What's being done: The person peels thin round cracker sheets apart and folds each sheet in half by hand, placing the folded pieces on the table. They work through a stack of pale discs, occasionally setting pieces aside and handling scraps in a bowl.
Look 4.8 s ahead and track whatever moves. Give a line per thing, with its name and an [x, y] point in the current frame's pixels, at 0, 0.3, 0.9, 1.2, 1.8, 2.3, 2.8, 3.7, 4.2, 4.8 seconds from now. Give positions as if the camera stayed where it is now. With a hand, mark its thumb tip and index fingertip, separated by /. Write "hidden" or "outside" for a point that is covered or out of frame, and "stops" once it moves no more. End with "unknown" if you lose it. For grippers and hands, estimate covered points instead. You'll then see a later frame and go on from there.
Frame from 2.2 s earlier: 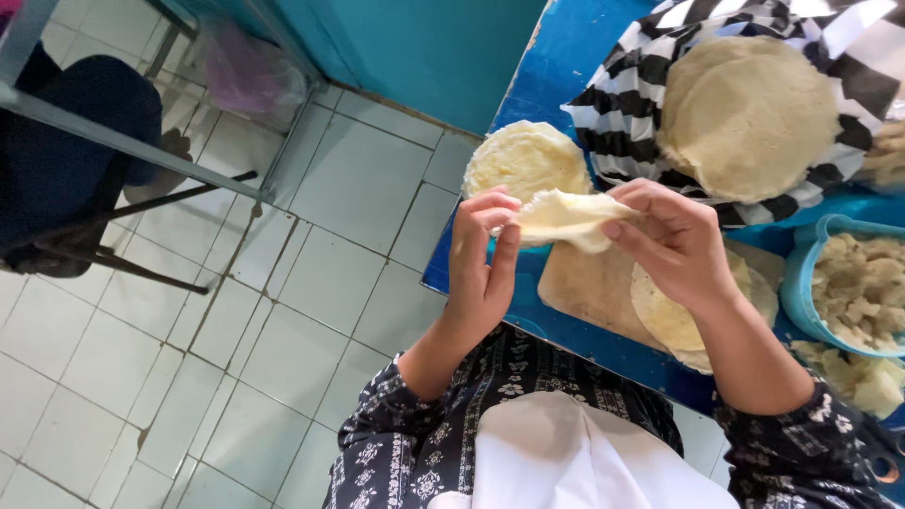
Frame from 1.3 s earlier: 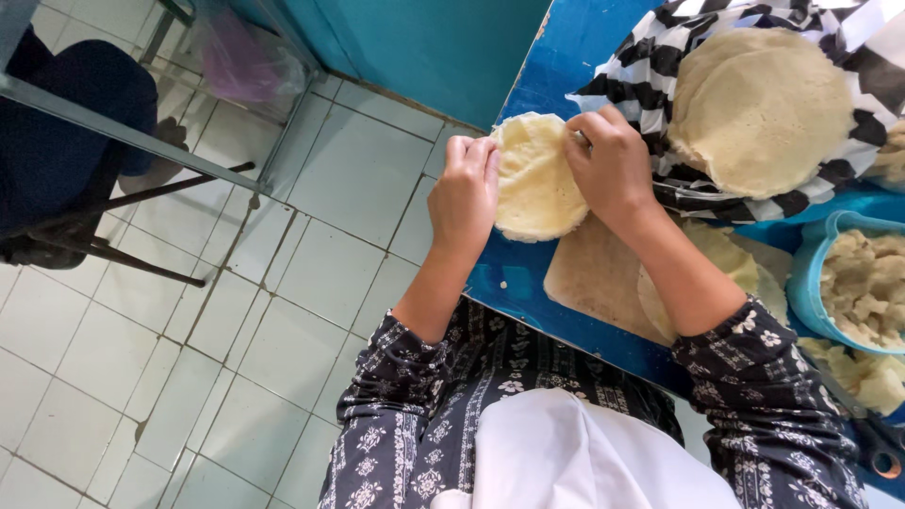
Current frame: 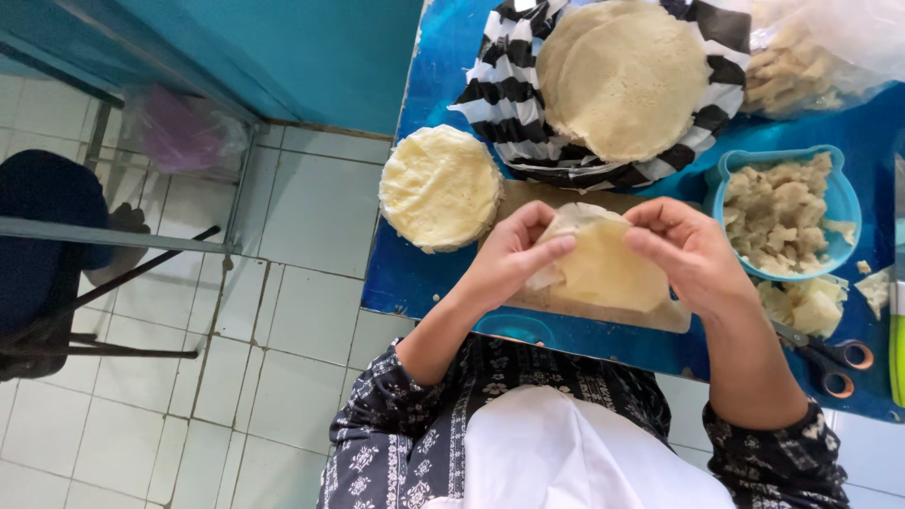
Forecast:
thin pale round sheet: hidden hidden hidden [544, 242] [526, 281] [432, 170] [417, 172] [429, 183] [429, 183] hidden
thin pale round sheet: [605, 260] [572, 276] [567, 262] [621, 234] [636, 247] [636, 247] [636, 247] [599, 293] [525, 274] [440, 175]
left hand: [573, 242]/[569, 230] [554, 250]/[565, 239] [547, 244]/[560, 243] [499, 221]/[512, 221] [524, 261]/[525, 252] [390, 175]/[382, 139] [398, 212]/[396, 208] [561, 284]/[569, 222] [480, 273]/[489, 258] [399, 220]/[403, 207]
right hand: [633, 236]/[625, 226] [611, 248]/[616, 233] [584, 258]/[589, 242] [662, 240]/[656, 230] [568, 291]/[565, 232] [491, 159]/[485, 152] [476, 206]/[460, 198] [622, 287]/[616, 276] [567, 262]/[550, 233] [480, 207]/[463, 199]

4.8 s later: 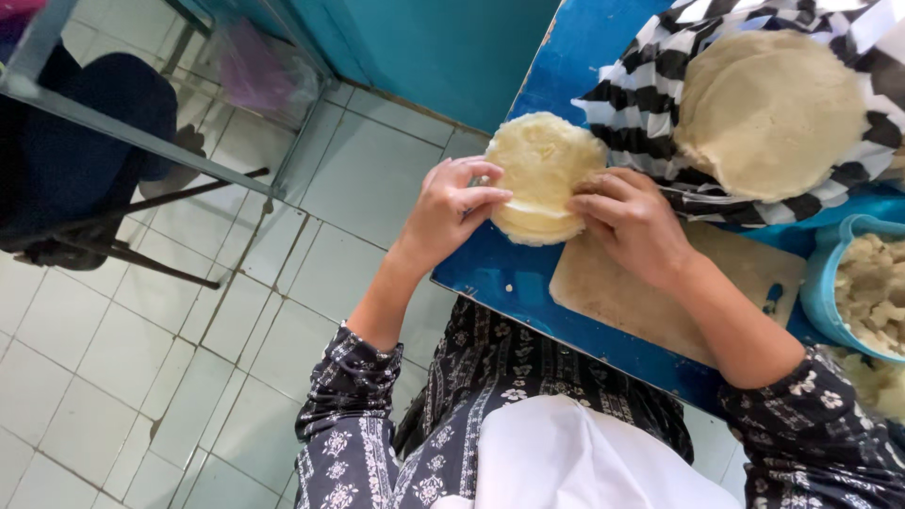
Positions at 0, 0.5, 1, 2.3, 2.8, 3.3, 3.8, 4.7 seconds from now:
small stack of pale round sheets: [772, 115] [772, 115] [784, 101] [692, 269] [677, 274] [663, 260] [641, 272] [641, 272]
left hand: [499, 208]/[509, 196] [499, 217]/[505, 196] [661, 325]/[690, 307] [668, 224]/[706, 234] [658, 229]/[696, 237] [663, 240]/[651, 187] [607, 405]/[628, 399] [536, 471]/[541, 467]
right hand: [585, 215]/[573, 203] [655, 210]/[641, 188] [724, 165]/[755, 136] outside/[773, 500] outside [685, 457]/[638, 422] [581, 434]/[575, 413] [571, 457]/[566, 439]

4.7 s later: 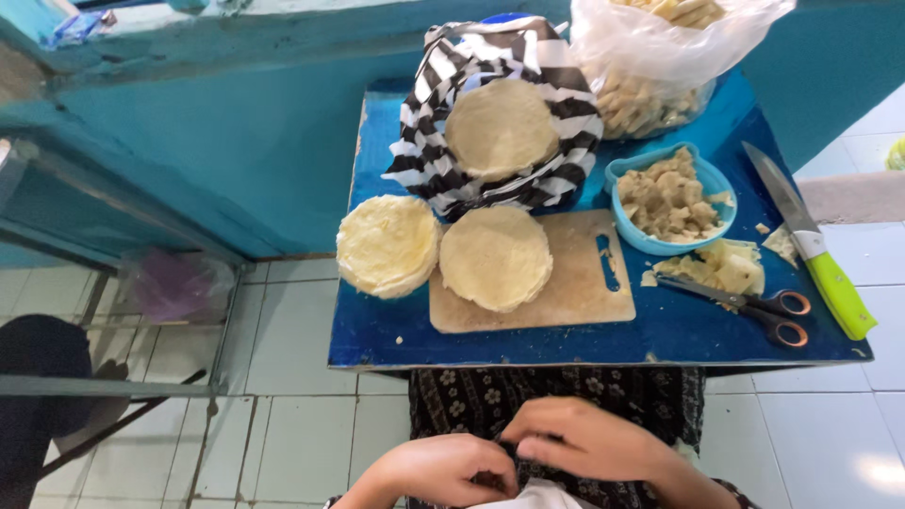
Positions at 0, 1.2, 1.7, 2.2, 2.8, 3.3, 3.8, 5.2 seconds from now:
small stack of pale round sheets: [495, 257] [495, 257] [495, 257] [495, 257] [495, 257] [495, 257] [495, 257] [568, 180]
left hand: [503, 497]/[509, 492] [554, 480]/[591, 484] [545, 478]/[578, 483] outside outside outside [437, 268]/[437, 255] [420, 224]/[430, 210]
right hand: [522, 454]/[511, 440] [651, 491]/[606, 475] [617, 496]/[592, 490] outside [621, 506]/[618, 493] outside [516, 333]/[533, 314] [645, 178]/[625, 166]

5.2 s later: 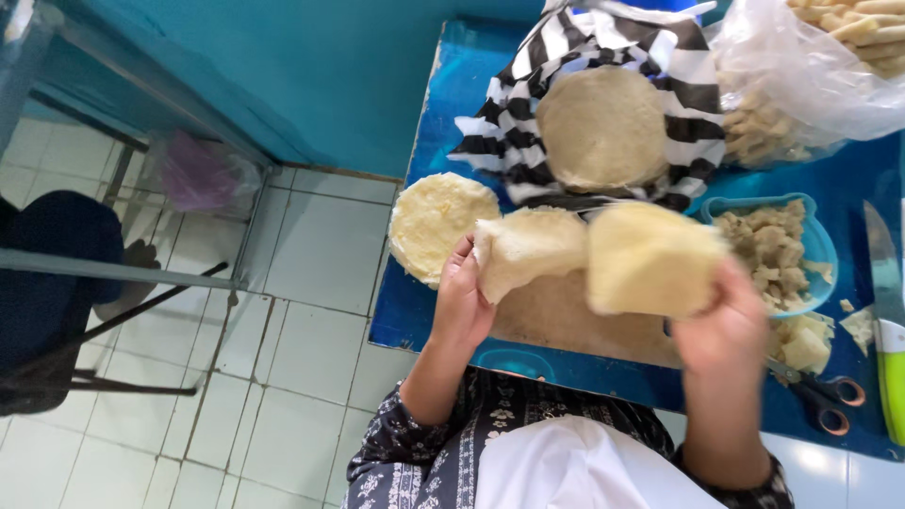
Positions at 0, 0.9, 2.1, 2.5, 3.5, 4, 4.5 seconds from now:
small stack of pale round sheets: [653, 260] [617, 251] [617, 251] [617, 251] [622, 300] [616, 298] [630, 316]
thin pale round sheet: [529, 247] [576, 273] [474, 302] [499, 316] [517, 289] stops
left hand: [482, 246]/[494, 232] [527, 271]/[535, 263] [425, 279]/[426, 265] [489, 310]/[477, 288] [601, 313]/[599, 296] [607, 325]/[604, 311] [616, 342]/[613, 316]
right hand: [730, 261]/[711, 238] [650, 269]/[636, 265] [720, 288]/[717, 268] [534, 303]/[533, 280] [624, 320]/[616, 320] [628, 321]/[626, 313] [643, 335]/[640, 330]

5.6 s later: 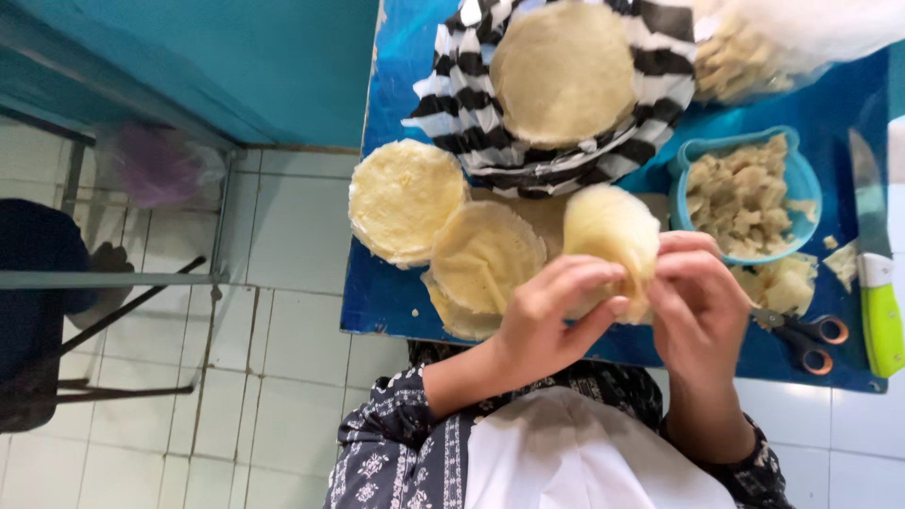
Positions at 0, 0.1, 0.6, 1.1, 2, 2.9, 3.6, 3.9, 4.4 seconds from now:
small stack of pale round sheets: [611, 243] [633, 225] [604, 252] [600, 255] [578, 252] [573, 244] [588, 262] [588, 275] [587, 263]
left hand: [612, 299]/[608, 267] [588, 267]/[596, 220] [584, 275]/[593, 228] [579, 283]/[579, 256] [579, 296]/[574, 281] [575, 283]/[561, 258] [557, 279]/[560, 269] [555, 270]/[564, 262] [522, 260]/[548, 245]
right hand: [642, 287]/[647, 280] [628, 303]/[634, 293] [607, 288]/[609, 274] [629, 282]/[620, 273] [604, 289]/[615, 257] [604, 272]/[600, 264] [621, 278]/[617, 247] [605, 286]/[609, 253] [637, 267]/[625, 251]

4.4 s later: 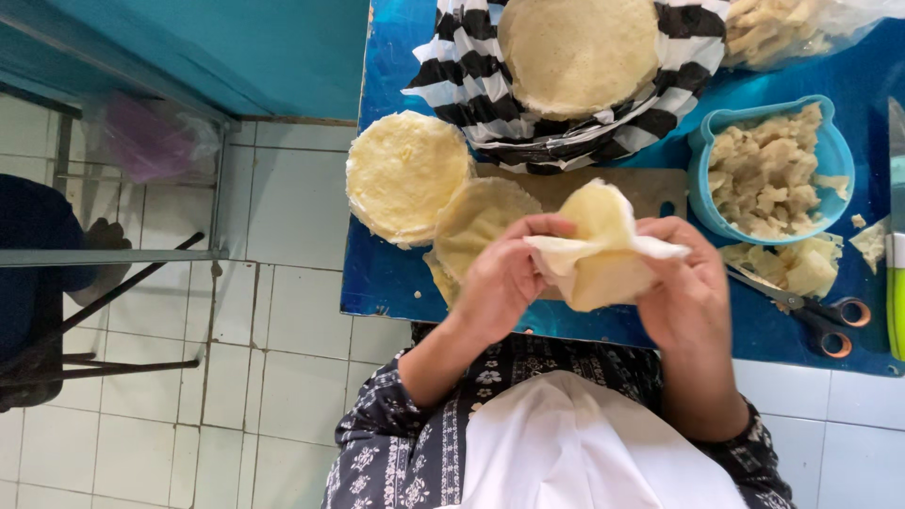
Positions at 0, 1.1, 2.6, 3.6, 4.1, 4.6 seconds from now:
small stack of pale round sheets: [608, 247] [651, 240] [603, 253] [606, 284] [587, 291] [665, 261]
thin pale round sheet: [559, 259] [488, 235] stops
left hand: [533, 240]/[560, 224] [489, 230]/[472, 168] [604, 296]/[603, 272] [552, 260]/[562, 256] [589, 293]/[583, 264] [480, 247]/[486, 244]
right hand: [654, 247]/[642, 230] [708, 244]/[691, 238] [634, 267]/[625, 257] [663, 262]/[663, 254] [607, 280]/[610, 257] [733, 225]/[708, 208]

